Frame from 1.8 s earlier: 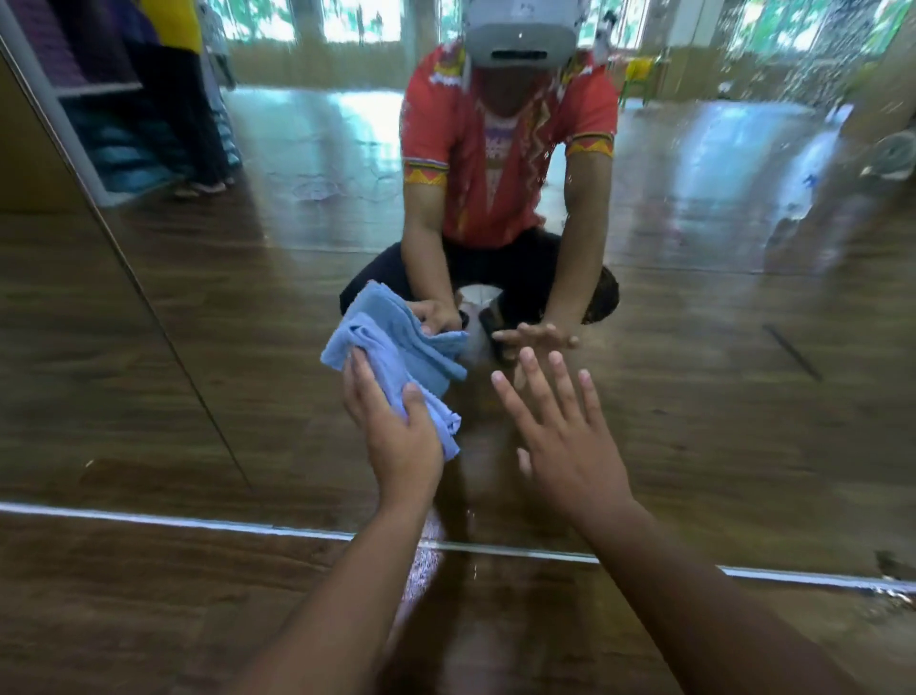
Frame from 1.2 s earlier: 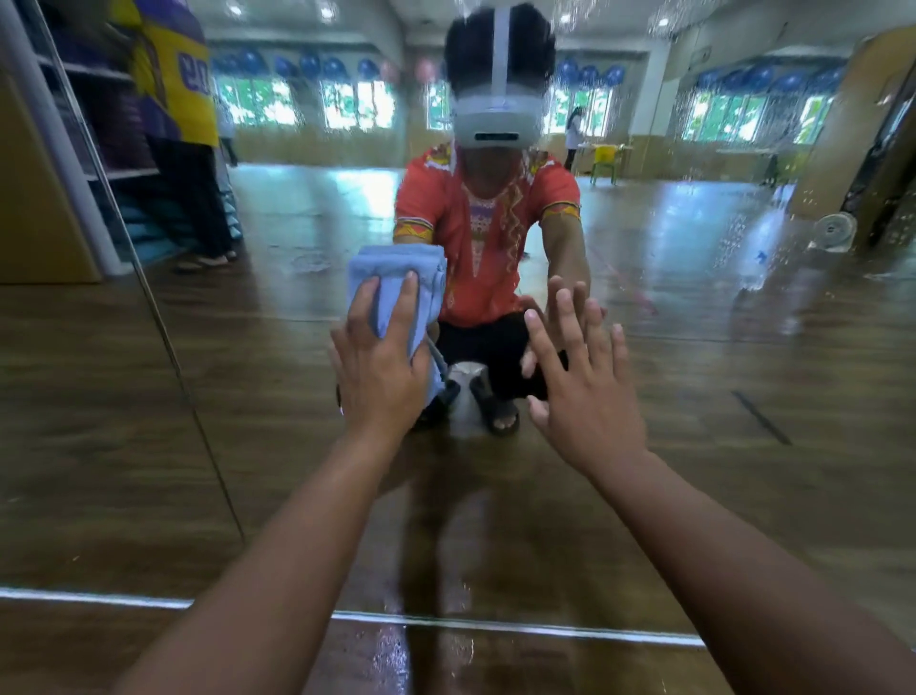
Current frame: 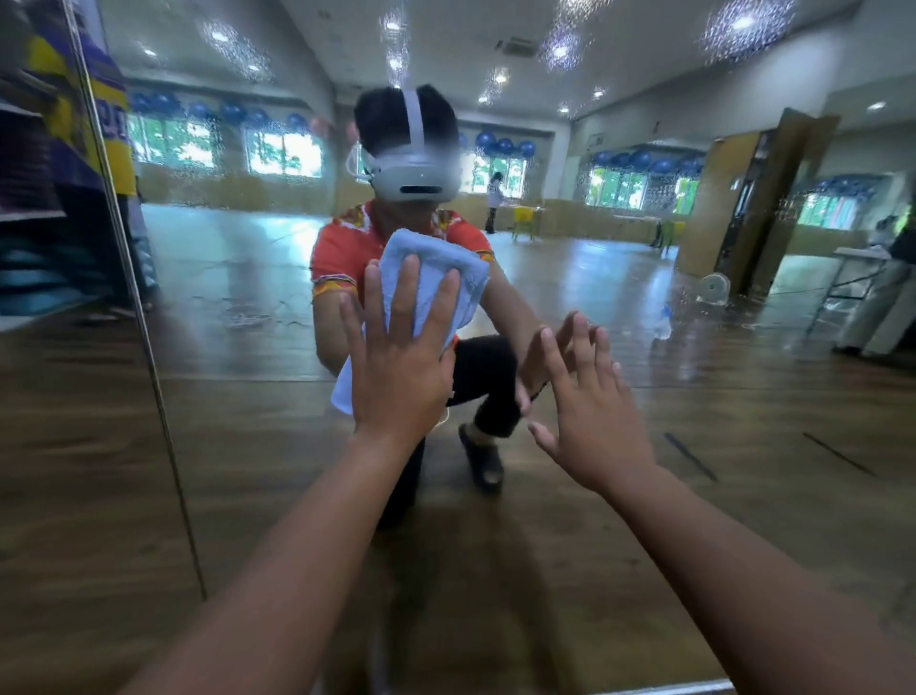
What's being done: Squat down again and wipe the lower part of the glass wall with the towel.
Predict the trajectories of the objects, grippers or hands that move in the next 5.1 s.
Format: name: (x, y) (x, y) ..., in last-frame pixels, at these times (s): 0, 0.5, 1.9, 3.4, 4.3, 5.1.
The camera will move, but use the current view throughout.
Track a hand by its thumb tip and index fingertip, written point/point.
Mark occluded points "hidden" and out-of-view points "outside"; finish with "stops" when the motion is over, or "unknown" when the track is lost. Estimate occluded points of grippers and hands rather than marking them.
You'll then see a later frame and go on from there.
light blue towel: (415, 312) (420, 313) (618, 139) (598, 244) (633, 204) (655, 194)
left hand: (441, 330)/(445, 275) (440, 341)/(447, 274) (646, 137)/(641, 55) (618, 237)/(602, 175) (643, 207)/(669, 126) (670, 209)/(696, 145)
right hand: (531, 425)/(553, 330) (546, 425)/(553, 333) (757, 329)/(826, 211) (778, 337)/(835, 213) (792, 332)/(872, 203) (791, 332)/(840, 212)

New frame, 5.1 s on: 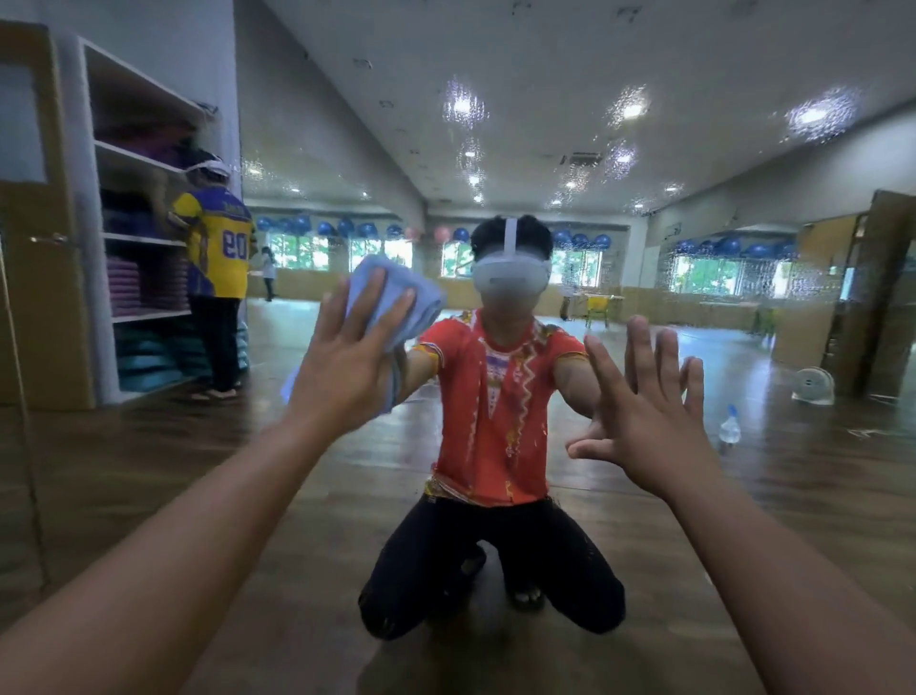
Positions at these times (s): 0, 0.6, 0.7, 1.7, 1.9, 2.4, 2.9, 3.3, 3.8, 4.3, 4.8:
light blue towel: (368, 327) (455, 289) (457, 290) (591, 331) (513, 450) (606, 277) (494, 380) (548, 284) (549, 289) (555, 457) (522, 502)
left hand: (391, 338)/(409, 285) (477, 309)/(501, 250) (479, 311)/(501, 252) (615, 358)/(656, 307) (518, 465)/(574, 453) (618, 315)/(662, 266) (501, 390)/(540, 359) (556, 304)/(592, 257) (555, 309)/(587, 264) (565, 477)/(612, 457) (527, 501)/(582, 494)
right hand: (562, 456)/(595, 336) (559, 451)/(591, 333) (559, 451)/(589, 335) (690, 457)/(722, 316) (692, 458)/(722, 316) (693, 457)/(726, 316) (690, 455)/(722, 318) (689, 450)/(728, 327) (647, 604)/(655, 466) (646, 614)/(651, 461) (643, 612)/(652, 459)

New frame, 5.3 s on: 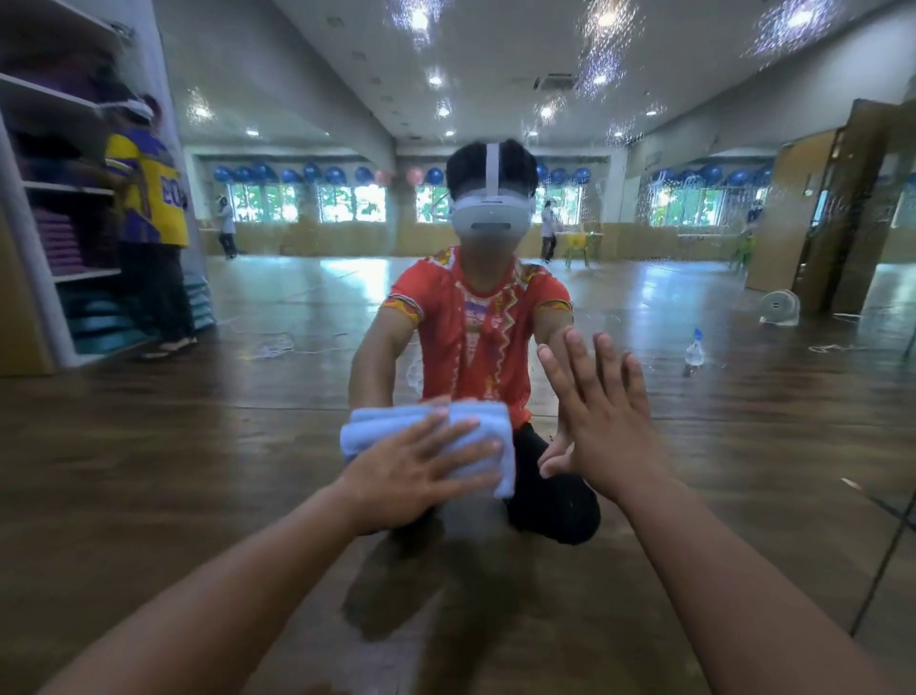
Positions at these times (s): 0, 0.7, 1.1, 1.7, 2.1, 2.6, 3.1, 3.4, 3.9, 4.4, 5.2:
light blue towel: (429, 451) (287, 255) (300, 318) (296, 554) (223, 369) (244, 568) (256, 458) (339, 446) (367, 615) (386, 486) (357, 554)
left hand: (449, 466)/(490, 463) (311, 279)/(334, 232) (307, 354)/(347, 314) (303, 556)/(353, 542) (223, 403)/(227, 347) (237, 558)/(187, 556) (271, 466)/(230, 414) (346, 470)/(366, 420) (372, 643)/(414, 633) (401, 492)/(438, 475) (367, 593)/(368, 534)
right hand: (545, 492)/(552, 346) (517, 473)/(533, 352) (451, 515)/(439, 403) (461, 530)/(443, 408) (460, 525)/(444, 408) (458, 523)/(442, 405) (467, 535)/(475, 439) (499, 588)/(493, 479) (492, 590)/(489, 480) (491, 591)/(492, 480) (495, 584)/(492, 477)

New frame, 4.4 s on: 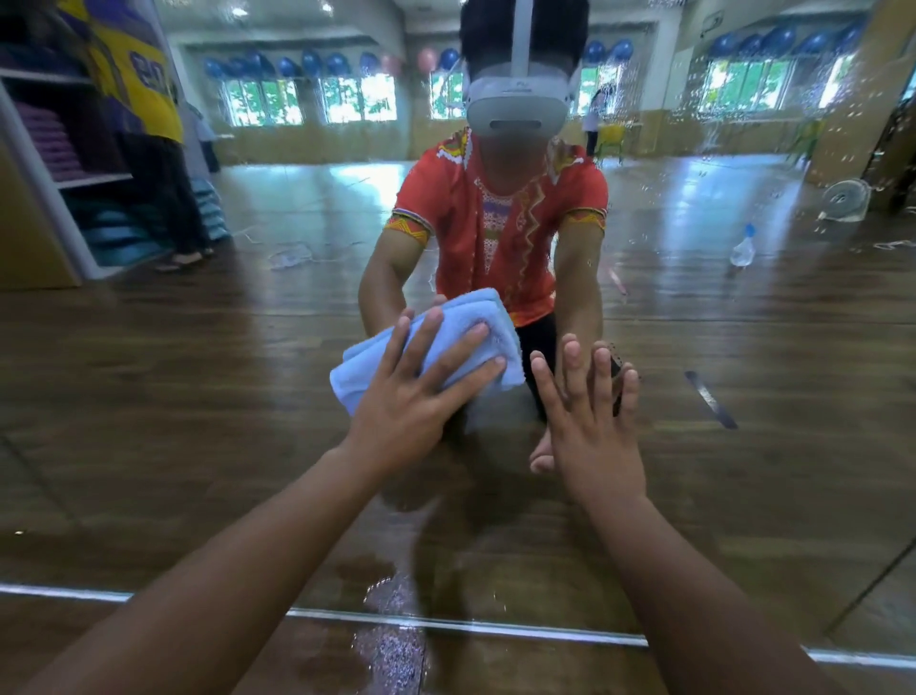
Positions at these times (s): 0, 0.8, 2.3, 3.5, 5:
light blue towel: (426, 358) (397, 434) (340, 538) (389, 604) (395, 390)
left hand: (443, 365)/(486, 346) (409, 472)/(407, 413) (341, 538)/(299, 538) (396, 595)/(376, 622) (414, 389)/(360, 351)
right hand: (539, 472)/(547, 355) (543, 465)/(547, 350) (524, 496)/(464, 441) (516, 499)/(465, 442) (539, 472)/(497, 402)

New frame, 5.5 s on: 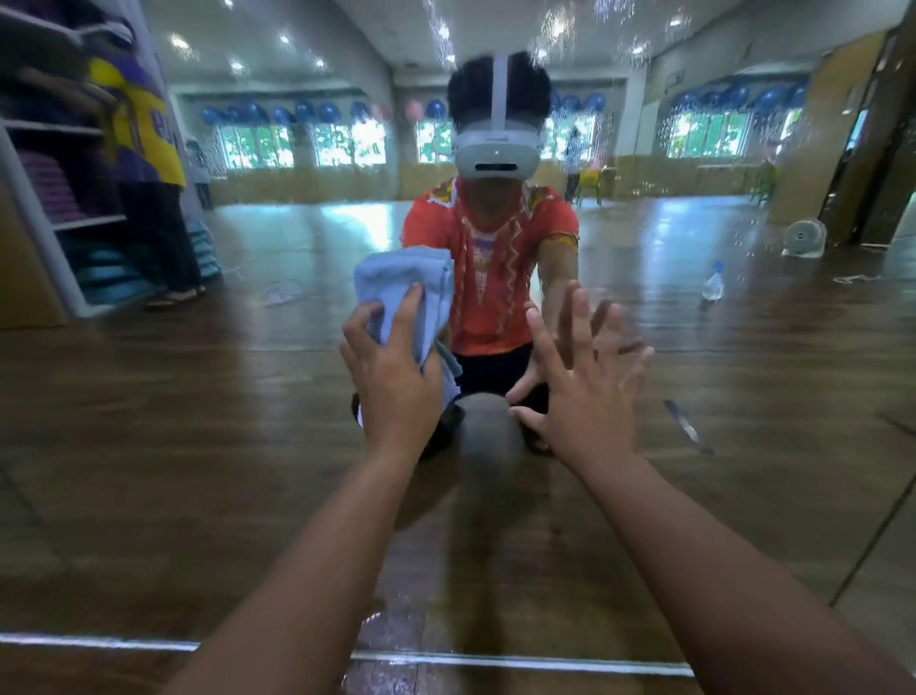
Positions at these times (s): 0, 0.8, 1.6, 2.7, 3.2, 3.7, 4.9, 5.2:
light blue towel: (404, 322) (399, 209) (392, 223) outside (560, 175) outside (684, 38) (688, 41)
left hand: (425, 344)/(417, 285) (421, 243)/(419, 176) (416, 252)/(412, 184) outside (570, 197)/(571, 126) (793, 36)/outside (715, 74)/outside (719, 74)/outside
right hand: (516, 417)/(540, 311) (525, 422)/(543, 307) (550, 332)/(574, 214) (821, 196)/outside (820, 205)/outside (822, 203)/outside (823, 204)/outside (822, 203)/outside

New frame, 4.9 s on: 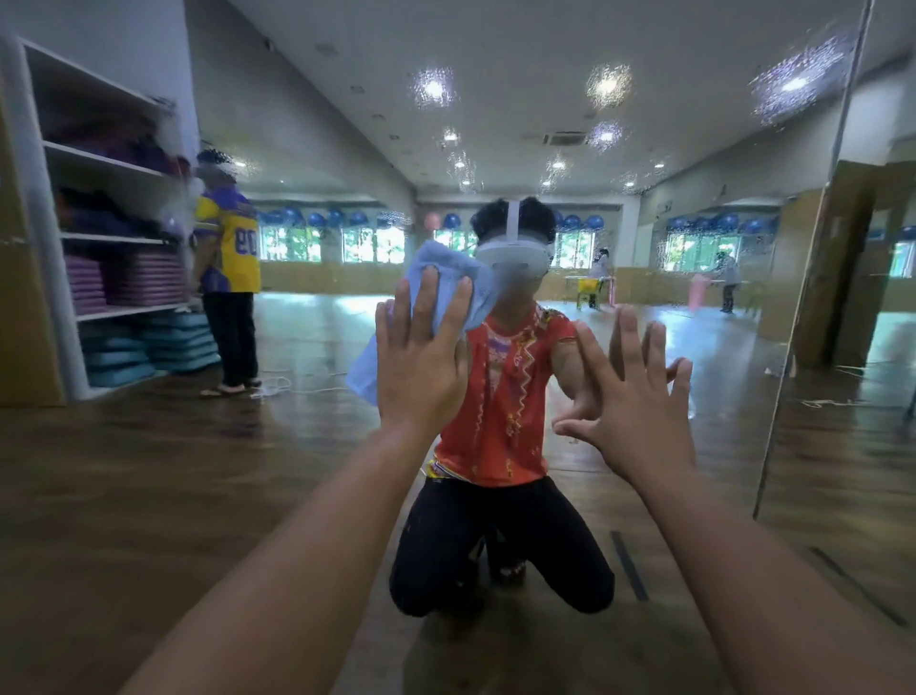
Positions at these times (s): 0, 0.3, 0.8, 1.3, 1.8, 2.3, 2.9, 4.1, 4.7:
light blue towel: (426, 315) (428, 318) (446, 324) (437, 336) (426, 201) (490, 370) (588, 169) (620, 136) (646, 360)
left hand: (455, 336)/(457, 283) (454, 338)/(454, 284) (463, 340)/(460, 286) (463, 343)/(442, 295) (459, 183)/(422, 143) (492, 379)/(517, 334) (609, 197)/(637, 134) (664, 149)/(682, 86) (659, 384)/(709, 363)
right hand: (551, 427)/(587, 320) (550, 427)/(586, 324) (551, 425)/(581, 324) (621, 413)/(646, 308) (656, 406)/(708, 287) (659, 403)/(707, 287) (655, 399)/(707, 285) (768, 372)/(829, 226) (771, 370)/(830, 228)

